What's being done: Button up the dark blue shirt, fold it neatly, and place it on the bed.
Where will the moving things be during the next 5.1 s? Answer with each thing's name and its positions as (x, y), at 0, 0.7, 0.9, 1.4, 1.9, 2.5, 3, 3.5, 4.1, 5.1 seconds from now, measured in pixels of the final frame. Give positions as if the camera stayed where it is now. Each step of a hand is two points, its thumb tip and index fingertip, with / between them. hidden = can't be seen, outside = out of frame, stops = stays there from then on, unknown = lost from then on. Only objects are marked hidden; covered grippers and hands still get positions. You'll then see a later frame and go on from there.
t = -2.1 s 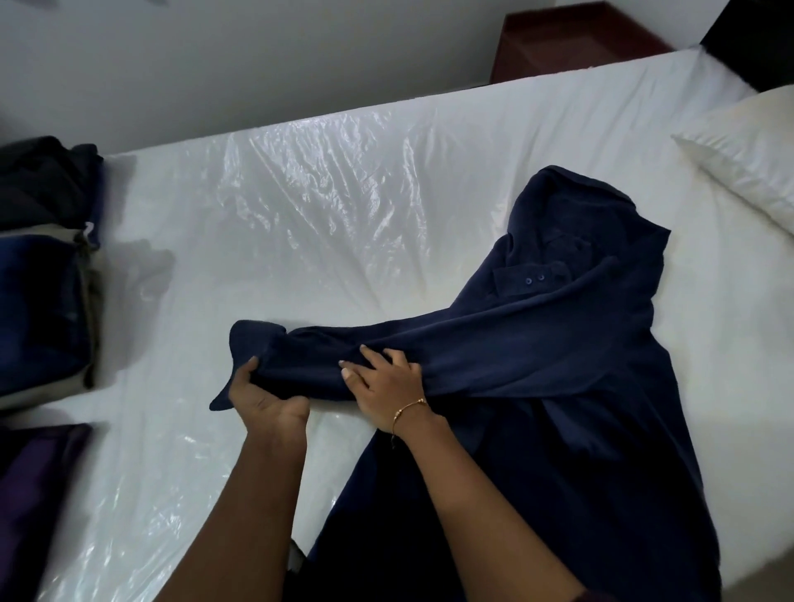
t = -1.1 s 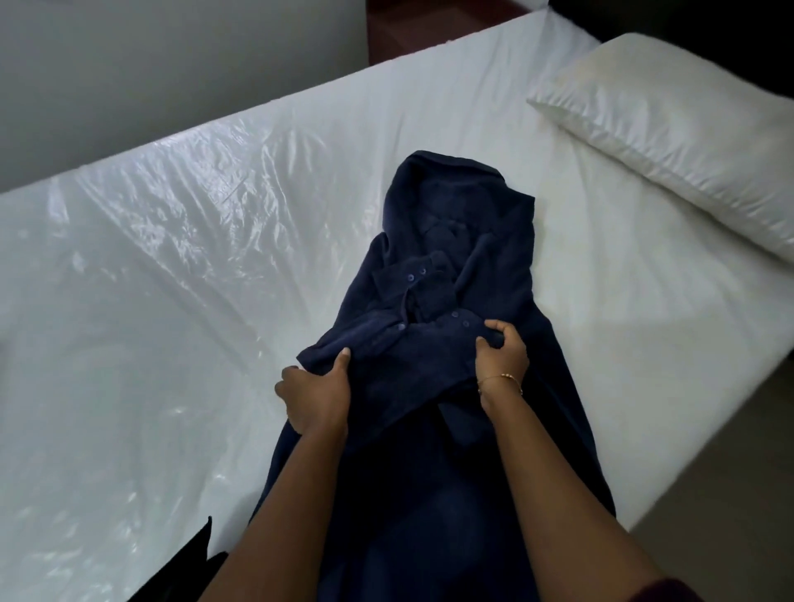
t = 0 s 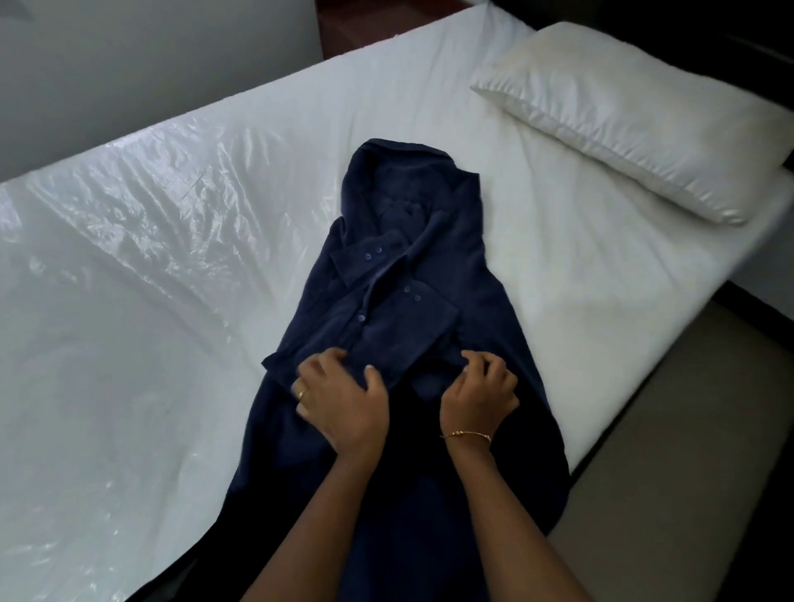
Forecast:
dark blue shirt: (403, 366) (399, 355) (405, 369) (389, 404) (377, 420) (365, 429) (364, 427) (375, 367) (382, 338) (373, 343)
left hand: (364, 367)/(337, 357) (498, 338)/(505, 341) (465, 320)/(470, 326) (508, 449)/(483, 460) (416, 456)/(395, 450) (374, 490)/(385, 467) (378, 467)/(368, 460) (418, 355)/(423, 337) (442, 319)/(454, 288) (452, 347)/(444, 299)
right hand: (468, 374)/(459, 362) (554, 443)/(550, 423) (538, 478)/(537, 461) outside/(454, 559) outside/(407, 562) (374, 599)/outside (393, 509)/(400, 524) (431, 372)/(435, 352) (438, 343)/(452, 322) (398, 386)/(417, 356)

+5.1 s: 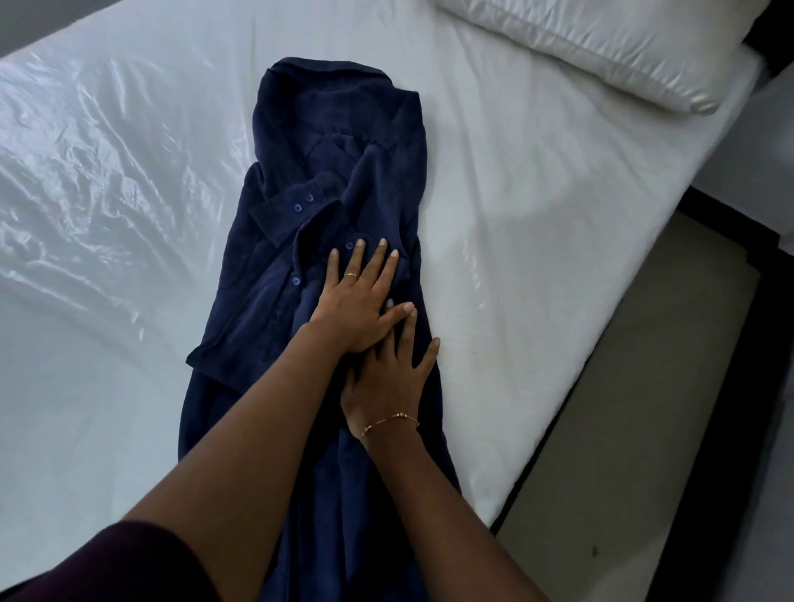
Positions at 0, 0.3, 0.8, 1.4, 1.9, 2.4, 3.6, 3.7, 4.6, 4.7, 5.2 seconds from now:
dark blue shirt: (316, 310) (323, 345) (321, 392) (305, 443) (299, 447) (283, 415) (327, 282) (329, 282) (332, 271) stops
left hand: (408, 299)/(391, 246) (388, 302)/(370, 263) (252, 487)/(192, 470) outside/(169, 576) outside (125, 472)/(158, 485) (226, 359)/(251, 305) (228, 359)/(260, 306) (194, 306)/(201, 322) (200, 300)/(203, 317) (198, 332)/(201, 264)
right hand: (353, 355)/(372, 316) (359, 375)/(377, 340) (361, 544)/(368, 498) (448, 601)/(446, 539) outside (391, 478)/(384, 469) (445, 329)/(424, 297) (430, 321)/(410, 294) (436, 298)/(453, 275) (438, 290)/(449, 263) (458, 300)/(426, 269)

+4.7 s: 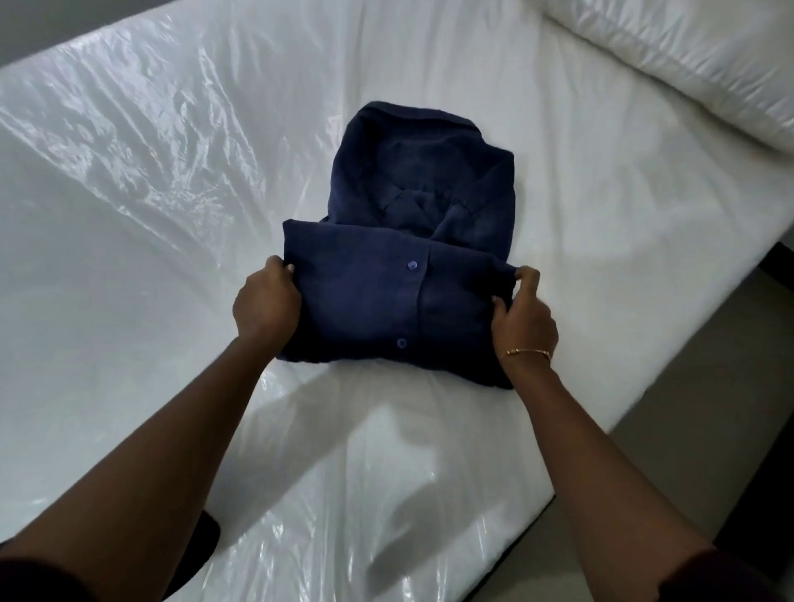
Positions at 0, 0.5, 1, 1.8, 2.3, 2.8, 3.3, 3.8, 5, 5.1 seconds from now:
dark blue shirt: (407, 254) (409, 259) (419, 226) (445, 143) (432, 145) (437, 139) (369, 189) (182, 415) (109, 597) outside
left hand: (283, 263)/(280, 280) (273, 293)/(293, 230) (312, 279)/(322, 240) (342, 124)/(325, 112) (321, 84)/(324, 112) (363, 78)/(335, 135) (324, 117)/(319, 159) (258, 324)/(240, 295) (30, 466)/(74, 467) outside
right hand: (504, 295)/(520, 272) (523, 309)/(498, 273) (479, 284)/(491, 266) (517, 149)/(541, 153) (519, 122)/(516, 136) (528, 91)/(505, 139) (444, 192)/(451, 193) (260, 364)/(237, 374) (254, 484)/(276, 468) (201, 526)/(227, 506)

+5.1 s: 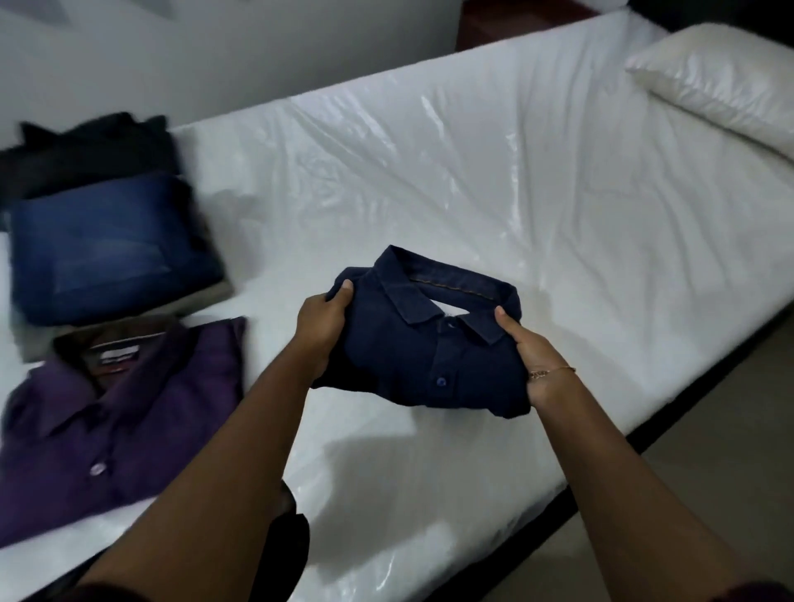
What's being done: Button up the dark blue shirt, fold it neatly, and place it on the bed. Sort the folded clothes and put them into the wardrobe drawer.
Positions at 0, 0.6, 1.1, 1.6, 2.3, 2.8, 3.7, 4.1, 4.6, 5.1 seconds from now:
dark blue shirt: (424, 335) (126, 461) outside (2, 250) outside (27, 414) outside hidden hidden hidden
left hand: (339, 284)/(349, 299) (20, 383)/(57, 381) outside outside outside outside unknown
right hand: (478, 308)/(465, 325) (253, 363)/(259, 369) (112, 287)/(132, 290) (109, 199)/(127, 208) (110, 197)/(124, 200) (149, 332)/(158, 323) unknown

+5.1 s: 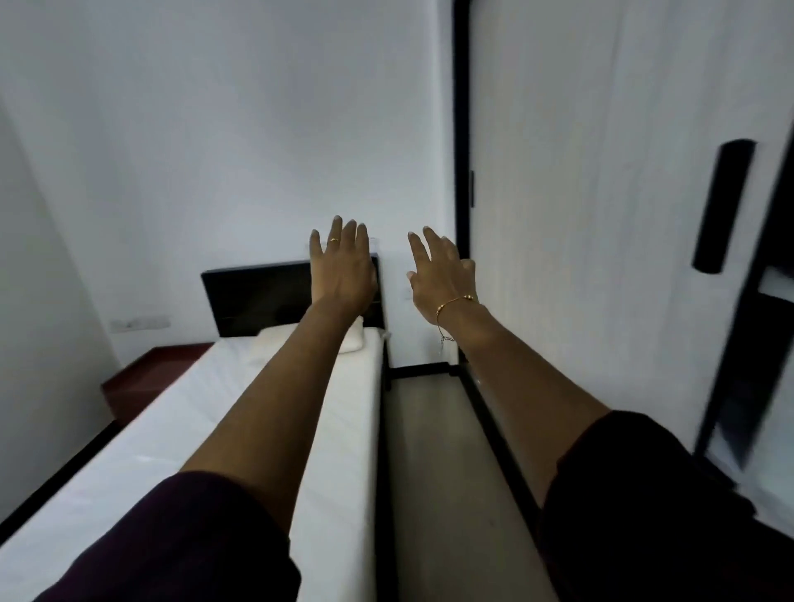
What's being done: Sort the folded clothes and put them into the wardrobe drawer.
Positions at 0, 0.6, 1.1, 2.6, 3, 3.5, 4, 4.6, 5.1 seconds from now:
left hand: (361, 255)/(354, 220) (702, 406)/(684, 356) outside outside outside outside outside outside outside
right hand: (414, 268)/(414, 229) (769, 454)/(780, 386) outside outside outside outside outside outside outside

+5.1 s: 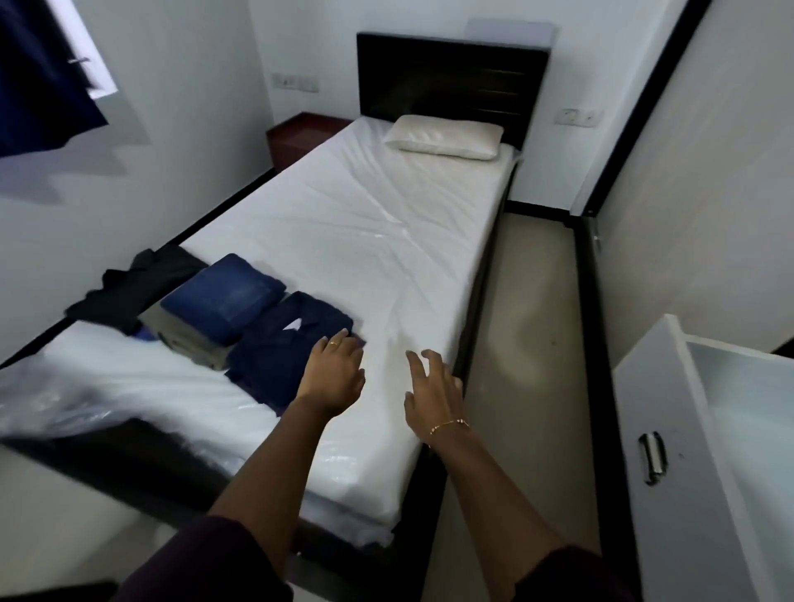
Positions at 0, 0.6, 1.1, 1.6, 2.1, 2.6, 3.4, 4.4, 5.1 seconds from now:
dark blue shirt: (283, 348) (283, 348) (282, 350) (286, 350) (309, 362) (455, 339) outside (760, 500) (706, 474)
folded purple shirt: (316, 393) (316, 393) (308, 409) (302, 411) (298, 428) (415, 409) outside (674, 536) (620, 486)
left hand: (349, 383)/(346, 366) (253, 379)/(249, 391) (259, 347)/(246, 389) (258, 344)/(258, 362) (277, 340)/(292, 350) (405, 286)/(431, 304) outside (779, 450)/(762, 468) (733, 422)/(708, 409)
right hand: (406, 389)/(406, 345) (304, 363)/(313, 337) (305, 323)/(328, 309) (300, 330)/(332, 328) (339, 348)/(337, 362) (531, 340)/(511, 346) outside (779, 533)/(753, 573) (724, 505)/(724, 558)

